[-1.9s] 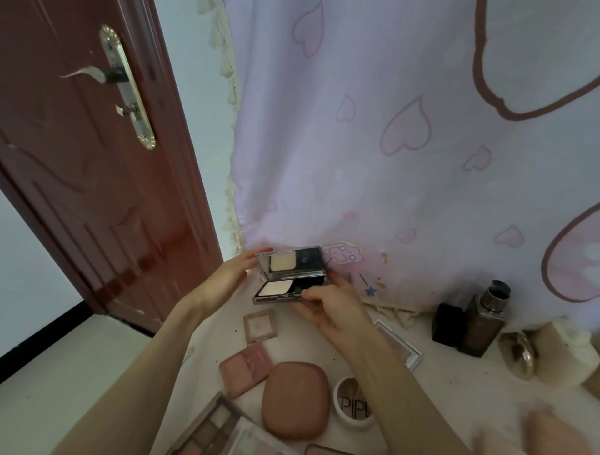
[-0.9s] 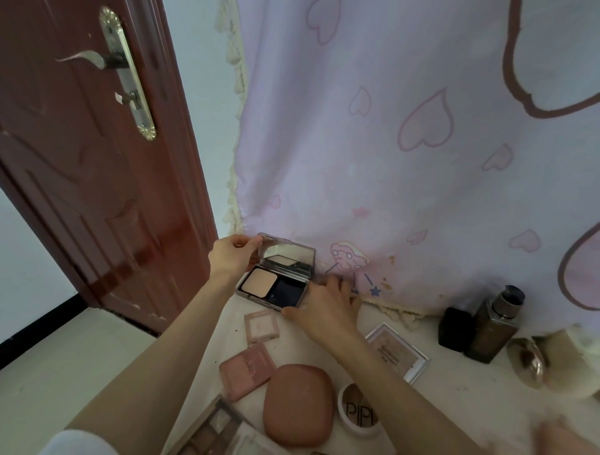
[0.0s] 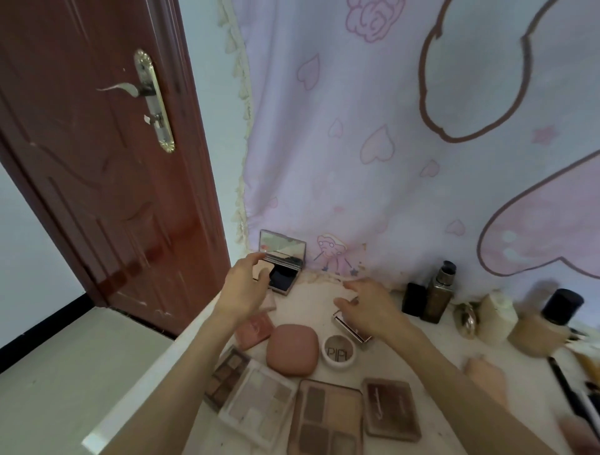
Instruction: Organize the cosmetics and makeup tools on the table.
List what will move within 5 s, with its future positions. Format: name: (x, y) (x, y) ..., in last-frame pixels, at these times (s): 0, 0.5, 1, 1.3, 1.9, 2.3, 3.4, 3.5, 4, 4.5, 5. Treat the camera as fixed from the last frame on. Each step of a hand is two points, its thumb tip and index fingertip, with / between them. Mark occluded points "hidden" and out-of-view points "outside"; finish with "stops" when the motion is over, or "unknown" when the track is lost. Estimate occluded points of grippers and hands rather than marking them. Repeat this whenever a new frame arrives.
square silver concealer palette: (352, 326) (352, 312) (408, 368) outside outside hidden (505, 398) (462, 352) (371, 288) (357, 284) (334, 280)
left hand: (264, 266)/(263, 250) (322, 317)/(319, 279) (405, 373)/(379, 267) (443, 401)/(438, 304) (513, 440)/(490, 340) (529, 441)/(517, 333) (418, 328)/(438, 331) (397, 296)/(407, 313) (344, 247)/(359, 253) (343, 243)/(342, 254) (322, 238)/(343, 237)
right hand: (334, 298)/(341, 285) (348, 316)/(354, 306) (388, 331)/(350, 323) (428, 341)/(369, 335) (526, 289)/(425, 320) (516, 324)/(426, 325) (461, 319)/(392, 317) (442, 299)/(380, 303) (340, 279)/(336, 280) (331, 294)/(327, 289) (314, 286)/(318, 281)

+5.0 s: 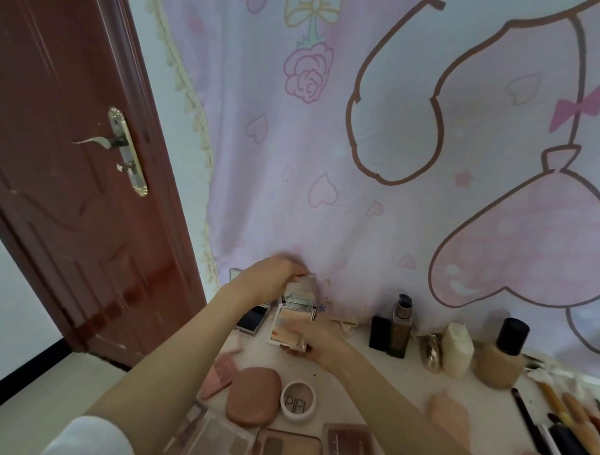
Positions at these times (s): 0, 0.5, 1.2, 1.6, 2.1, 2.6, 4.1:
square silver concealer palette: (293, 319) (282, 326) (285, 326) (287, 325) (288, 309) stops
small round white concealer pot: (298, 402) (298, 402) (298, 402) (298, 402) (298, 402) (310, 379) (352, 423)
round clear PIPL lid: (298, 398) (298, 398) (298, 398) (298, 398) (298, 398) (308, 377) (343, 418)
left hand: (285, 275)/(307, 273) (284, 284)/(309, 280) (273, 316)/(280, 301) (275, 340)/(278, 322) (297, 367)/(300, 344) (322, 387)/(326, 355) (350, 404)/(349, 376)
right hand: (277, 325)/(284, 318) (287, 341)/(293, 329) (288, 358)/(299, 310) (287, 355)/(300, 314) (317, 366)/(311, 352) (338, 375)/(328, 369) (357, 406)/(322, 405)

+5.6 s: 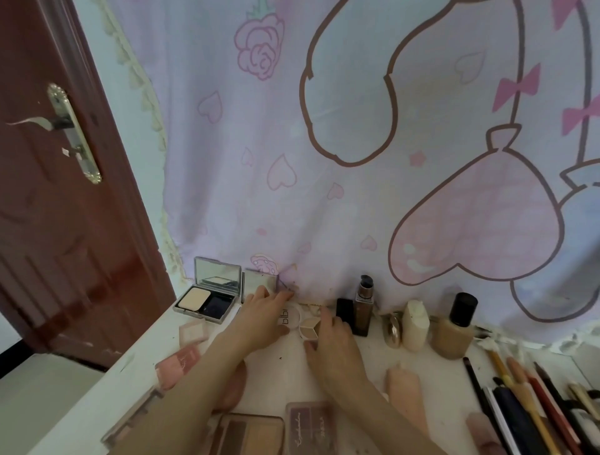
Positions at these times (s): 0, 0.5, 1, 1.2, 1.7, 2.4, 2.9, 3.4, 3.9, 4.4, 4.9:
small round white concealer pot: (310, 328) (314, 314) (317, 319) stops
small four-color eyeshadow palette: (310, 429) (310, 429) (310, 429) (308, 434) (310, 420) (307, 440) outside outside (204, 430) (121, 353) (151, 348)
rounded pink cushion compact: (233, 385) (233, 385) (233, 385) (233, 385) (233, 385) (233, 385) (233, 385) (233, 385) (233, 385) (233, 385) (251, 375)
left hand: (290, 321)/(292, 284) (285, 320)/(288, 287) (256, 409)/(268, 382) outside/(290, 423) outside/(282, 415) outside/(286, 439) outside/(298, 432) outside/(295, 430) (185, 355)/(203, 361) (108, 292)/(122, 302) (152, 299)/(162, 308)
right hand: (306, 333)/(318, 300) (327, 330)/(320, 295) (301, 399)/(296, 372) outside/(303, 397) (301, 440)/(314, 381) (325, 431)/(299, 407) outside/(298, 418) outside/(300, 412) (218, 450)/(217, 408) (161, 361)/(168, 339) (171, 380)/(172, 351)

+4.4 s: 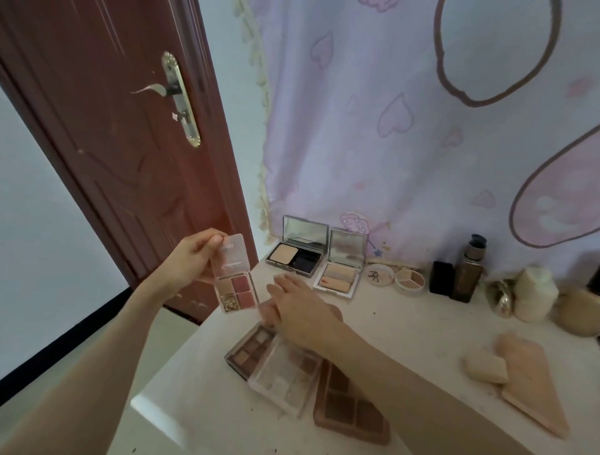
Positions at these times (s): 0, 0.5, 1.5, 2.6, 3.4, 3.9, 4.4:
small four-color eyeshadow palette: (234, 289) (251, 292) (269, 282) stops
small clear square highlighter compact: (289, 287) (291, 290) (320, 301) (322, 306) (388, 327) (388, 336) (383, 340)
rounded pink cushion compact: (334, 313) (353, 321) (388, 337) (381, 368) stops
left hand: (222, 236)/(233, 246) (251, 249)/(259, 258) (285, 292)/(254, 255) (295, 308)/(288, 270) (409, 354)/(399, 297) (397, 359)/(405, 301) (399, 362)/(408, 316)
right hand: (266, 300)/(268, 284) (275, 318)/(271, 295) (302, 335)/(294, 309) (329, 314)/(312, 295) (402, 313)/(367, 319) (406, 325)/(367, 329) (398, 334)/(368, 317)

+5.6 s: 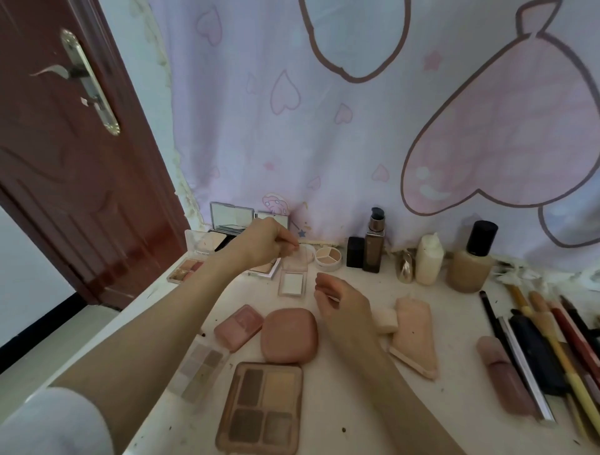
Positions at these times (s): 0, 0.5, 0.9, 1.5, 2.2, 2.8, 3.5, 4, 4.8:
rounded pink cushion compact: (290, 335) (290, 335) (290, 335) (298, 334) (292, 300) (288, 311) (289, 307) (233, 284) (209, 276)
left hand: (287, 247)/(296, 246) (297, 246)/(301, 242) (286, 252)/(292, 243) (311, 353)/(307, 293) (302, 318)/(301, 255) (301, 345)/(303, 262) (288, 304)/(308, 265) (243, 236)/(257, 232) (220, 232)/(230, 233)
right hand: (318, 287)/(317, 268) (306, 287)/(303, 289) (306, 290)/(303, 285) (339, 281)/(324, 284) (309, 279)/(275, 294) (300, 279)/(274, 288) (303, 280)/(269, 300) (253, 284)/(235, 289) (222, 274)/(222, 274)

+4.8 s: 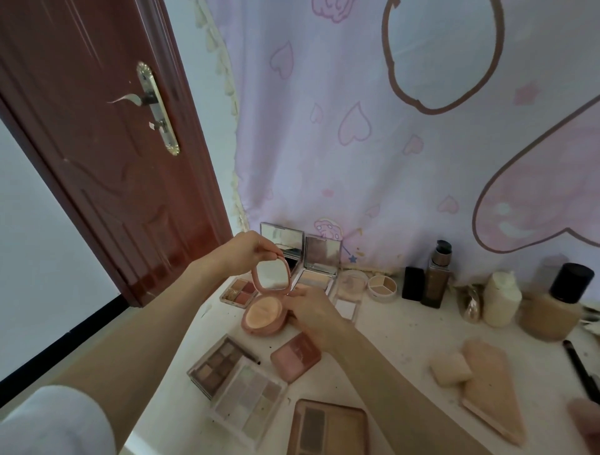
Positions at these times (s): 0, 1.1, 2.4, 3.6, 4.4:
rounded pink cushion compact: (267, 304) (261, 307) (255, 408) stops
small pink blush compact: (296, 356) (296, 356) (334, 331) (334, 347) (303, 331)
left hand: (273, 255)/(282, 257) (275, 255)/(282, 251) (339, 353)/(346, 297) (325, 365)/(341, 322) (288, 283)/(300, 287)
right hand: (275, 299)/(273, 298) (272, 322)/(270, 296) (358, 323)/(326, 328) (347, 337)/(319, 332) (329, 350)/(320, 324)

